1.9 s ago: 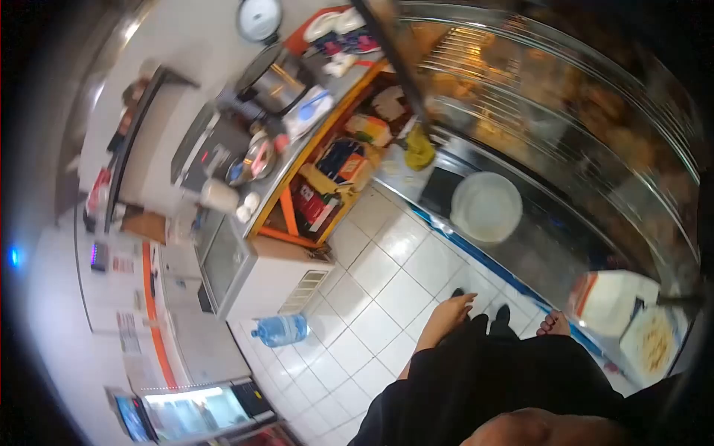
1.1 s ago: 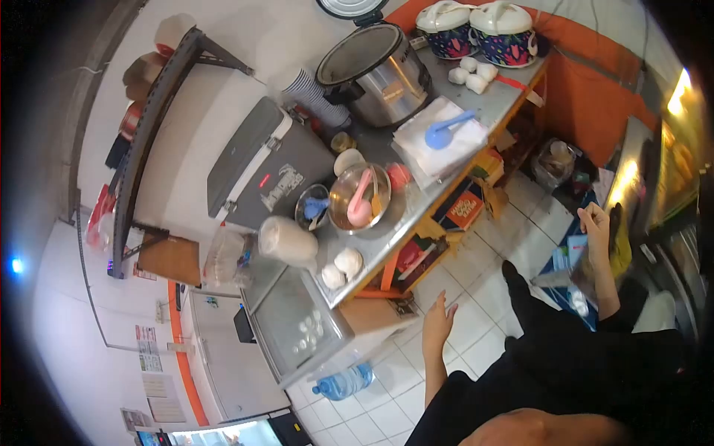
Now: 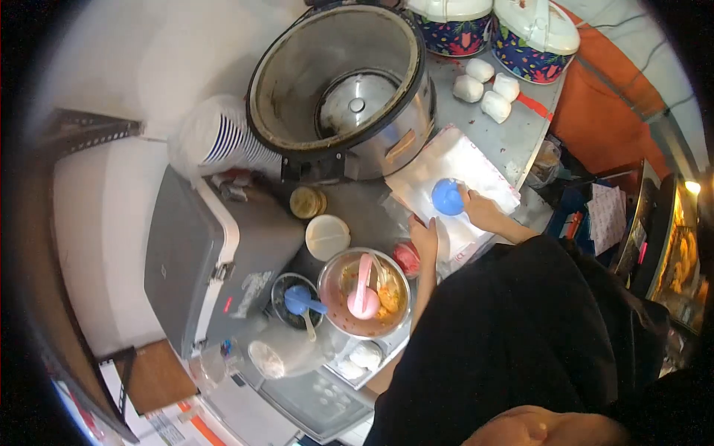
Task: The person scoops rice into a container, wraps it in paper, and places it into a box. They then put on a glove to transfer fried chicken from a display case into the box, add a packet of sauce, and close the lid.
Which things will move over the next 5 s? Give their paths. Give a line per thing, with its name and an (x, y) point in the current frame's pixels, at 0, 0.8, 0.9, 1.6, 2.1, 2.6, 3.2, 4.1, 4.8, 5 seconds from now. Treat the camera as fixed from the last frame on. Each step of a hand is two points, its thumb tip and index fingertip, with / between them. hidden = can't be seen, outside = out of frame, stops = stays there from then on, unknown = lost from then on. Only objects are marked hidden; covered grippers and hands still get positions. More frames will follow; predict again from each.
blue plastic rice scoop: (451, 198) (465, 198) (465, 198) (465, 198) (465, 198) (461, 202) (449, 215) (380, 210) stops
stack of translucent white sheets: (446, 190) (445, 187) (448, 188) (434, 200) (446, 197) (447, 192) (432, 212) (378, 215) stops
RICE-printed wrapping paper: hidden hidden hidden hidden hidden hidden (462, 166) (451, 184) (444, 184) (444, 184)
stack of RICE-printed papers: hidden hidden hidden (463, 168) (472, 147) (450, 177) stops
left hand: (432, 219)/(416, 214) (425, 211)/(403, 208) (426, 210)/(408, 207) (466, 176)/(452, 180) (421, 218)/(408, 221) (434, 207)/(417, 199) (441, 214)/(416, 212) (441, 206)/(421, 191) (413, 249)/(392, 260) (413, 252)/(393, 254)
right hand: (466, 209)/(463, 188) (481, 174)/(486, 173) (480, 168)/(484, 170) (474, 185)/(474, 166) (471, 186)/(471, 159) (474, 173)/(477, 177) (456, 210)/(448, 189) (461, 193)/(456, 174) (525, 66)/(509, 58) outside

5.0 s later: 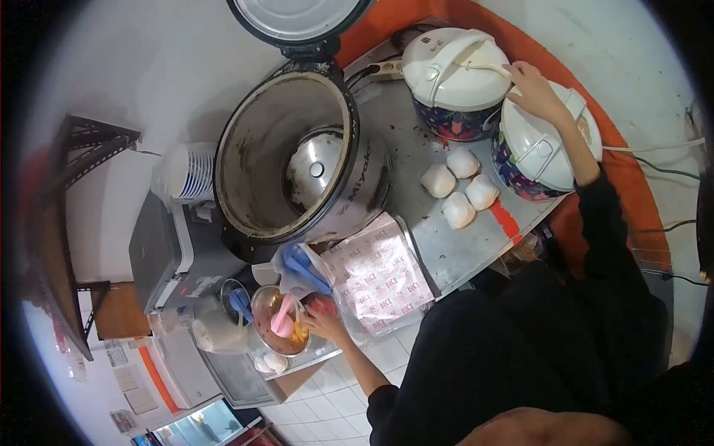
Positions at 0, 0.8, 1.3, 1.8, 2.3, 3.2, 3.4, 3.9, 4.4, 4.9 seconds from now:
red plastic-lined bowl: (320, 308) (324, 306) (316, 329) (375, 252) (450, 121) (451, 125) (450, 123) (448, 117) (419, 109) (450, 68)
white rice paddle: (491, 67) (413, 69) outside outside (482, 67) (460, 67) (463, 71) (464, 76) (479, 69) (478, 60)
white lid of floral rice cooker: (455, 68) (458, 68) (473, 12) outside stops
portion of red rice: hidden hidden hidden hidden hidden hidden hidden hidden (461, 80) (439, 69)
left hand: (323, 310)/(304, 307) (335, 307)/(309, 306) (326, 316)/(301, 328) (364, 249)/(367, 223) (432, 115)/(443, 104) (428, 116)/(440, 108) (429, 115)/(441, 106) (428, 110)/(438, 100) (405, 108)/(412, 95) (452, 50)/(440, 50)
right hand: (514, 91)/(507, 67) (434, 73)/(441, 61) outside outside (482, 53)/(483, 49) (456, 72)/(463, 61) (458, 78)/(470, 69) (465, 85)/(472, 71) (479, 71)/(495, 65) (503, 84)/(499, 71)

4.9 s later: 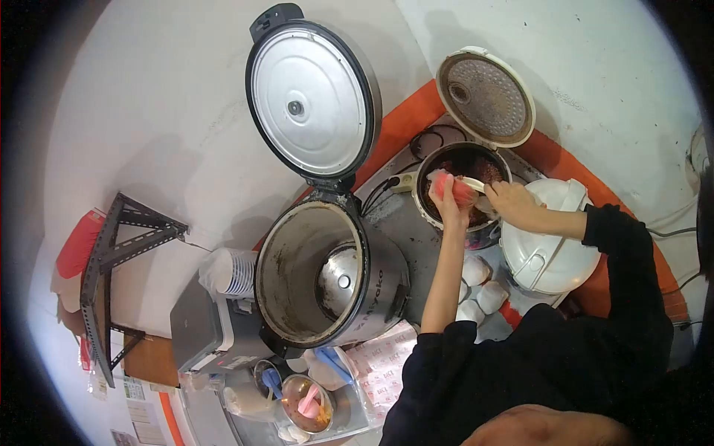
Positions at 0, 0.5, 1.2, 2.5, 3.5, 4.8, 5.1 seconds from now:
red plastic-lined bowl: (452, 190) (417, 195) (465, 244) (437, 199) (451, 191) (427, 196) (444, 189)
white rice paddle: (473, 184) (478, 167) (451, 180) (462, 159) (460, 188) (456, 164) (461, 193)
portion of red rice: (441, 194) (415, 188) (462, 239) (439, 187) (449, 175) (429, 188) (439, 181)
left hand: (450, 177)/(441, 175) (392, 197)/(403, 182) (441, 248)/(459, 231) (429, 192)/(424, 185) (431, 181)/(440, 169) (405, 196)/(415, 181) (419, 188)/(435, 174)
right hand: (497, 203)/(493, 191) (505, 166)/(494, 160) (447, 177)/(446, 171) (478, 164)/(481, 164) (477, 179)/(488, 187) (475, 171)/(477, 164) (494, 208)/(492, 198)

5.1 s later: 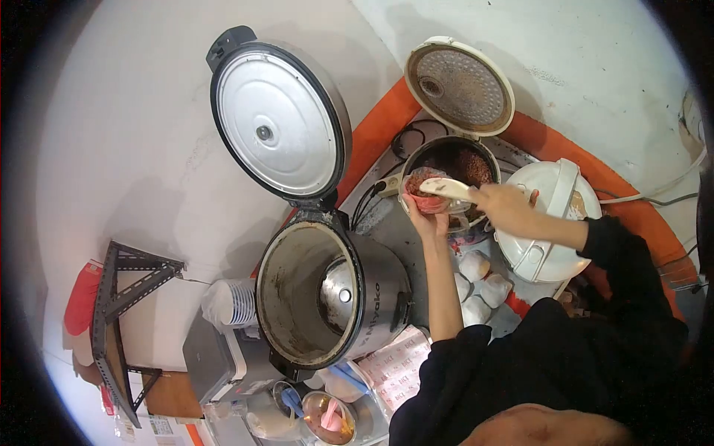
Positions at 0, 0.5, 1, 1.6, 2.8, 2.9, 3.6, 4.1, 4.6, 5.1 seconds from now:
RICE-printed wrapping paper: (396, 369) (396, 369) (396, 369) (396, 369) (409, 377) (405, 380) (399, 387) (400, 387) (408, 403) (413, 388)
red plastic-lined bowl: (428, 192) (428, 196) (447, 244) outside (395, 382) (395, 381) (445, 343) stops
white rice paddle: (448, 190) (456, 189) (429, 177) stops
portion of red rice: (422, 185) (425, 190) (444, 245) outside hidden hidden (397, 388) (397, 388) (404, 405) (408, 388)
left hand: (402, 196)/(417, 177) (403, 201)/(419, 182) (410, 281)/(426, 239) outside (420, 409)/(416, 406) (416, 414)/(414, 411) (394, 417)/(393, 417) (388, 412)/(386, 410) (390, 423)/(390, 421) (424, 410)/(418, 402)
right hand: (483, 205)/(480, 195) (482, 184)/(497, 195) (484, 248)/(465, 221) outside (395, 390)/(387, 379) (397, 392)/(389, 376) (459, 348)/(463, 335) (429, 402)/(422, 396) (439, 404)/(441, 402) (430, 380)/(430, 374)

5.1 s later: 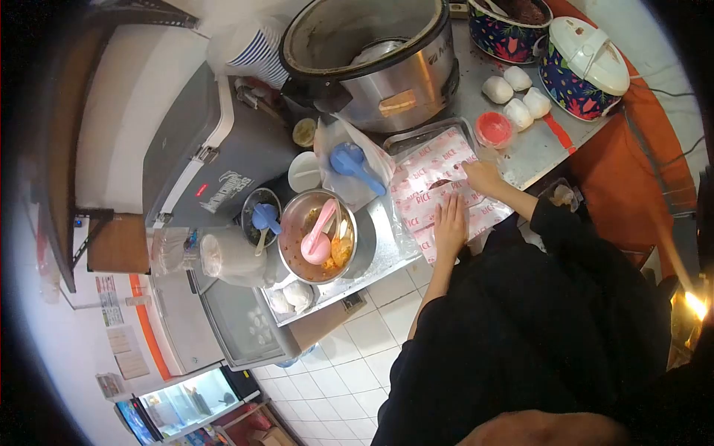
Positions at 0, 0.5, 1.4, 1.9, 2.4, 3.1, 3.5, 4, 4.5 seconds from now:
RICE-printed wrapping paper: (444, 190) (438, 182) (436, 192) (432, 200) (438, 188) (437, 191) (435, 187) (436, 187) (417, 194)
left hand: (462, 216)/(459, 197) (460, 209)/(450, 192) (418, 190)/(401, 186) (400, 206)/(401, 200) (415, 186)/(411, 184) (428, 214)/(425, 201) (421, 197)/(418, 193) (431, 197)/(431, 196) (433, 192)/(407, 179)
right hand: (468, 180)/(468, 173) (434, 165)/(429, 154) (463, 203)/(455, 197) (466, 206)/(456, 205) (462, 179)/(459, 163) (462, 189)/(450, 182) (461, 193)/(453, 184) (456, 198)/(448, 193) (436, 202)/(430, 196)

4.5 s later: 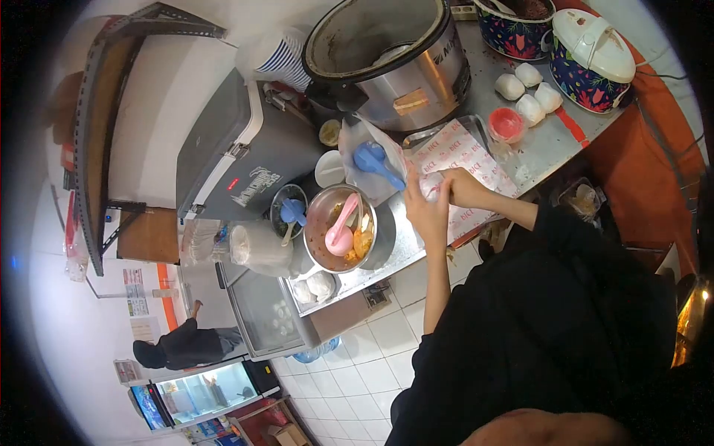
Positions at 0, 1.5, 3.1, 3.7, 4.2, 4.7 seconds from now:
RICE-printed wrapping paper: (432, 186) (457, 213) (455, 247) (398, 406) outside outside
white rice paddle: (499, 6) outside outside hidden hidden hidden
left hand: (441, 180)/(416, 168) (433, 214)/(441, 203) (430, 254)/(436, 240) (392, 414)/(389, 406) outside outside
right hand: (448, 192)/(442, 187) outside (523, 21)/(516, 11) (383, 326)/(388, 320) (347, 432)/(345, 427) outside

